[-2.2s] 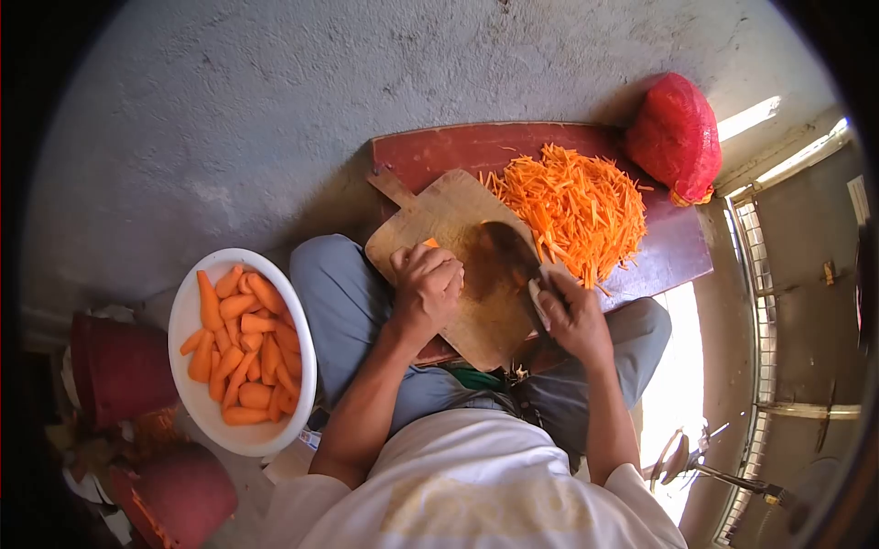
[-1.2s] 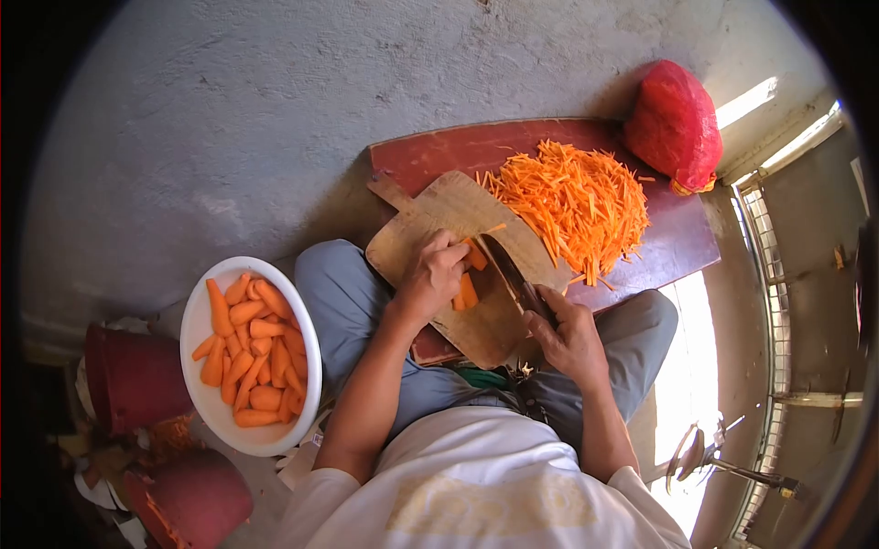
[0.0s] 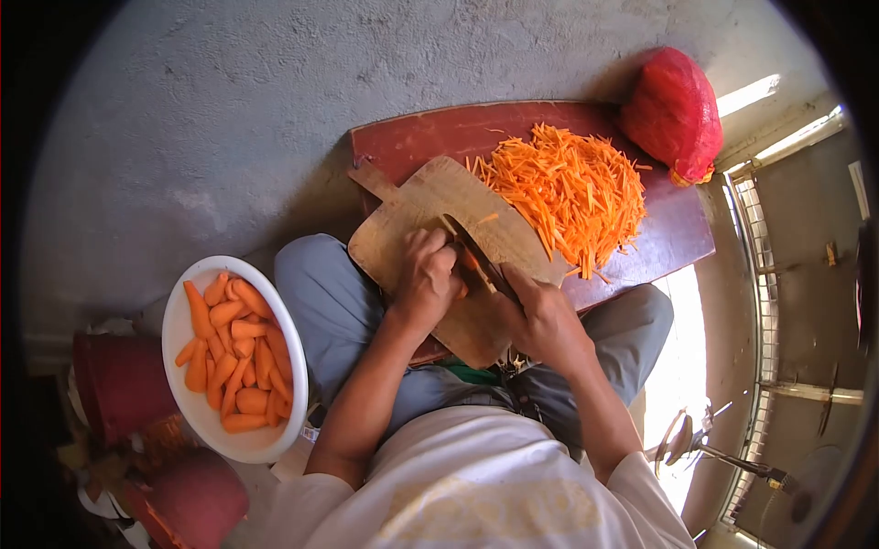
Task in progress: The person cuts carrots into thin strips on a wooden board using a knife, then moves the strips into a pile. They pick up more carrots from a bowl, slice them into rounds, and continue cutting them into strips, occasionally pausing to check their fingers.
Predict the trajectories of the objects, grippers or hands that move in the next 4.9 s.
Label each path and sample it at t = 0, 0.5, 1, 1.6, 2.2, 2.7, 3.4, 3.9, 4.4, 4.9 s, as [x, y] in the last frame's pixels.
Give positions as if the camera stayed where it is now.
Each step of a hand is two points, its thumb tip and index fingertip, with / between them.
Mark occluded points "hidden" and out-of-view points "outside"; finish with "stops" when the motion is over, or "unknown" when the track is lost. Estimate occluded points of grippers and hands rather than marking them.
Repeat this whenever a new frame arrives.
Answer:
dark-bladed cleaver knife: [475, 254] [466, 251] [469, 252] [459, 251] [478, 258] [546, 226] [536, 236] [552, 221] [477, 267] [518, 255]
flat carrot slice: [458, 285] [458, 285] [458, 285] [458, 285] [458, 285] [453, 282] [456, 280] [458, 283] [454, 284] [460, 263]
left hand: [456, 274]/[458, 266] [456, 279]/[452, 266] [459, 279]/[447, 273] [458, 276]/[444, 272] [442, 262]/[442, 258] [444, 279]/[436, 258] [451, 296]/[453, 275] [451, 301]/[452, 287] [449, 301]/[451, 297] [452, 265]/[461, 258]
right hand: [499, 299]/[500, 272] [488, 295]/[488, 268] [489, 293]/[488, 266] [484, 289]/[484, 264] [508, 302]/[508, 278] [565, 258]/[566, 242] [560, 268]/[554, 257] [569, 245]/[568, 236] [512, 284]/[504, 255] [543, 285]/[541, 269]

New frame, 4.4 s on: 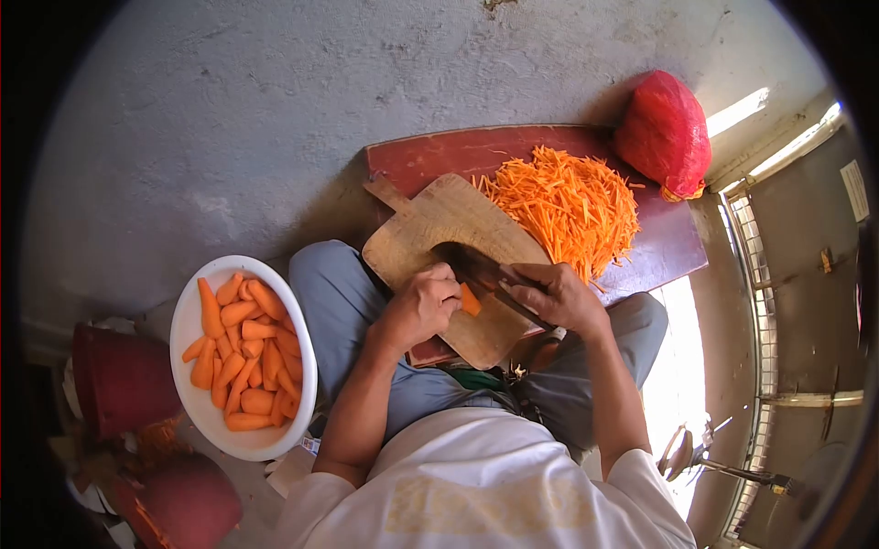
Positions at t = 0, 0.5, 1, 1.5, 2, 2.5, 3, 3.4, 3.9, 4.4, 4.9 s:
dark-bladed cleaver knife: [482, 272] [520, 261] [529, 277] [505, 292] [490, 278] [481, 264] [469, 253] [468, 251] [487, 250] [494, 240] [486, 244]
flat carrot slice: [460, 290] [467, 270] [477, 257] [470, 269] [469, 269] [468, 265] hidden hidden hidden hidden [471, 254]
left hand: [456, 303]/[458, 299] [460, 270]/[468, 263] [474, 260]/[475, 241] [461, 266]/[467, 257] [454, 282]/[454, 278] [454, 279]/[453, 278] [458, 281]/[454, 277] [457, 284]/[454, 281] [484, 276]/[484, 272] [480, 275]/[487, 268] [473, 271]/[477, 258]
right hand: [514, 287]/[507, 261] [543, 288]/[541, 275] [548, 315]/[553, 295] [533, 336]/[535, 313] [514, 321]/[515, 288] [505, 306]/[504, 277] [494, 292]/[494, 263] [491, 290]/[493, 262] [505, 287]/[509, 265] [511, 276]/[513, 253] [505, 279]/[508, 257]

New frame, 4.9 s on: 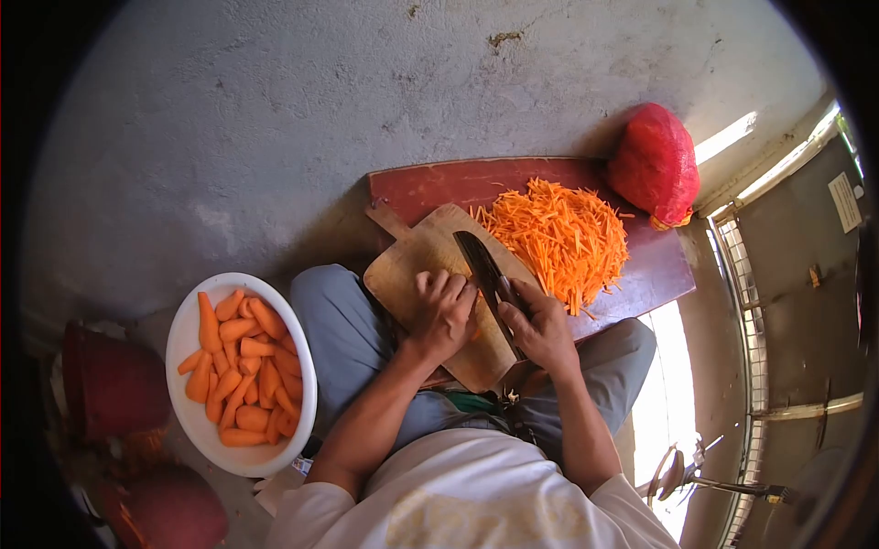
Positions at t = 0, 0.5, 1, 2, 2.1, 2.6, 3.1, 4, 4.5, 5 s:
dark-bladed cleaver knife: [485, 273] [484, 273] [476, 307] [473, 316] [471, 315] [481, 302] [498, 279] [550, 246] [533, 263] [487, 307]
tapered carrot slice: [468, 326] [468, 326] [468, 326] hidden hidden [465, 328] [468, 330] [473, 322] [476, 308] [472, 303]
left hand: [471, 298]/[475, 286] [468, 296]/[466, 296] [468, 297]/[467, 265] [453, 268]/[451, 253] [445, 263]/[444, 250] [459, 313]/[454, 309] [458, 327]/[454, 317] [467, 333]/[473, 309] [464, 311]/[474, 298] [457, 320]/[464, 308]
right hand: [503, 306]/[505, 285] [501, 312]/[504, 287] [507, 353]/[496, 317] [507, 366]/[490, 327] [510, 364]/[494, 327] [514, 334]/[511, 307] [525, 300]/[522, 282] [564, 262]/[560, 246] [553, 287]/[546, 272] [505, 361]/[509, 324]

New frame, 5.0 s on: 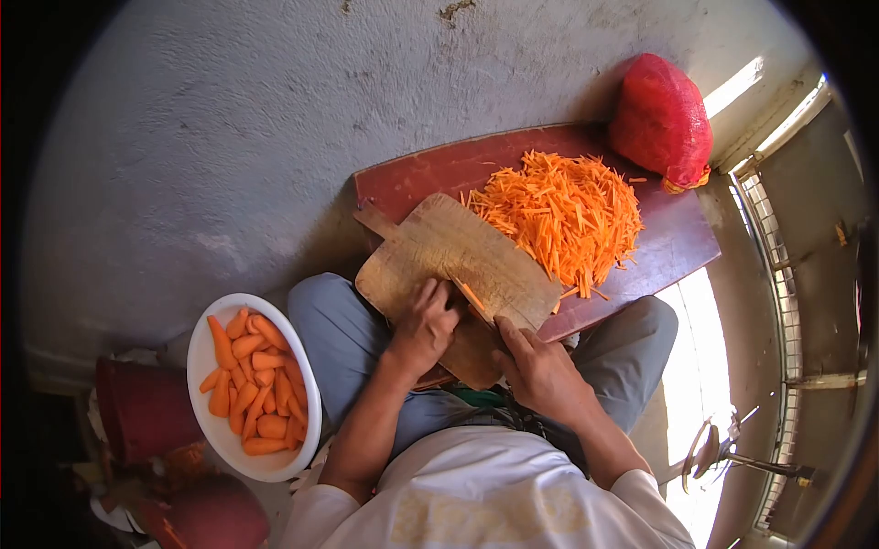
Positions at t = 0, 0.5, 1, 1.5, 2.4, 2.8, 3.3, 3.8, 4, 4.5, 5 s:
dark-bladed cleaver knife: [475, 303] [477, 297] [469, 295] [472, 299] [458, 291] [462, 295] [456, 290] [461, 297] [470, 289] [461, 296] [459, 296]
left hand: [451, 318]/[458, 304] [453, 324]/[452, 318] [456, 318]/[462, 304] [454, 314]/[461, 303] [446, 313]/[456, 301] [445, 308]/[456, 292] [440, 312]/[451, 300] [433, 305]/[447, 291] [445, 297]/[449, 290] [438, 306]/[449, 296] [440, 307]/[449, 299]
right hand: [499, 361]/[501, 320] [502, 354]/[502, 318] [496, 352]/[495, 320] [497, 346]/[494, 312] [489, 332]/[485, 301] [495, 337]/[490, 305] [485, 329]/[484, 297] [491, 332]/[490, 298] [500, 330]/[499, 295] [491, 333]/[489, 300] [488, 333]/[489, 300]

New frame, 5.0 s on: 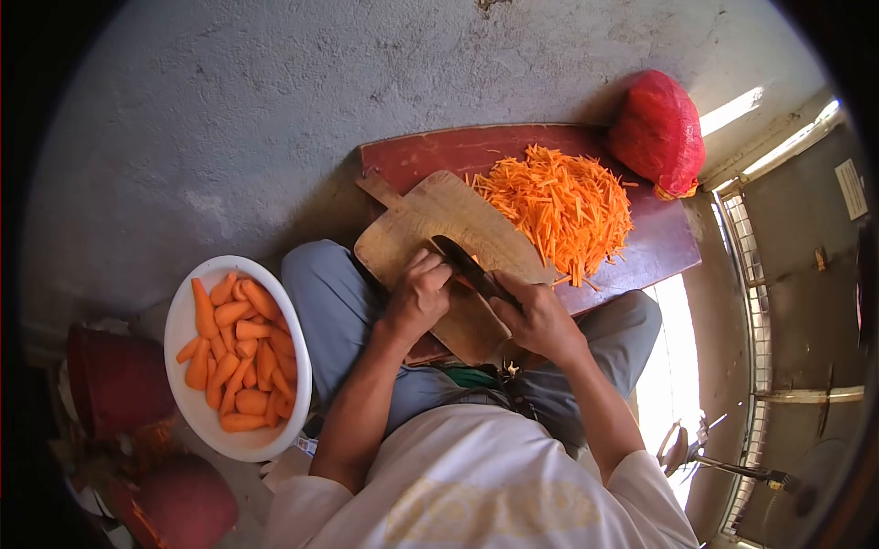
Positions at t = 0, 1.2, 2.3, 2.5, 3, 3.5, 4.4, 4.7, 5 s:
dark-bladed cleaver knife: [467, 269] [465, 266] [475, 261] [481, 261] [488, 256] [498, 265] stops
tapered carrot slice: [463, 280] [468, 267] [470, 280] [471, 275] [472, 270] [472, 263] stops
left hand: [442, 281]/[453, 273] [459, 287]/[462, 281] [461, 276]/[461, 270] [461, 275]/[462, 266] [461, 275]/[461, 270] [463, 284]/[472, 272] [468, 282]/[479, 267] [465, 285]/[466, 281] [465, 286]/[461, 286]
right hand: [495, 307]/[495, 275] [483, 311]/[485, 280] [498, 293]/[497, 268] [502, 297]/[503, 273] [511, 292]/[510, 265] [517, 298]/[519, 278] [519, 305]/[522, 281] [521, 309]/[524, 288] [518, 314]/[518, 291]

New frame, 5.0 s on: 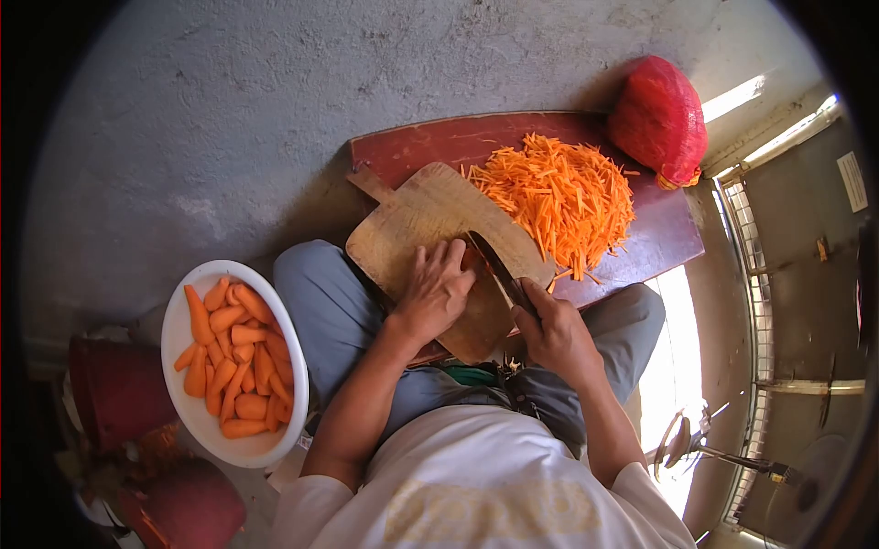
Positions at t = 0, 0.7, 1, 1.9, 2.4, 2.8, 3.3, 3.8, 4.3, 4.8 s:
dark-bladed cleaver knife: [499, 269] [501, 262] [496, 267] [491, 269] [495, 269] [487, 255] [503, 255] [518, 248] [512, 266] [542, 240]
left hand: [463, 284]/[458, 284] [462, 280]/[469, 266] [462, 282]/[463, 276] [460, 283]/[459, 280] [466, 278]/[472, 264] [466, 274]/[468, 265] [475, 279]/[480, 262] [469, 266]/[467, 247] [456, 258]/[454, 251] [454, 265]/[452, 263]
right hand: [518, 314]/[517, 290] [526, 303]/[527, 279] [519, 309]/[520, 283] [513, 312]/[512, 286] [521, 307]/[519, 281] [516, 294]/[513, 266] [528, 292]/[521, 271] [542, 286]/[532, 264] [541, 297]/[529, 281] [558, 264]/[556, 242]

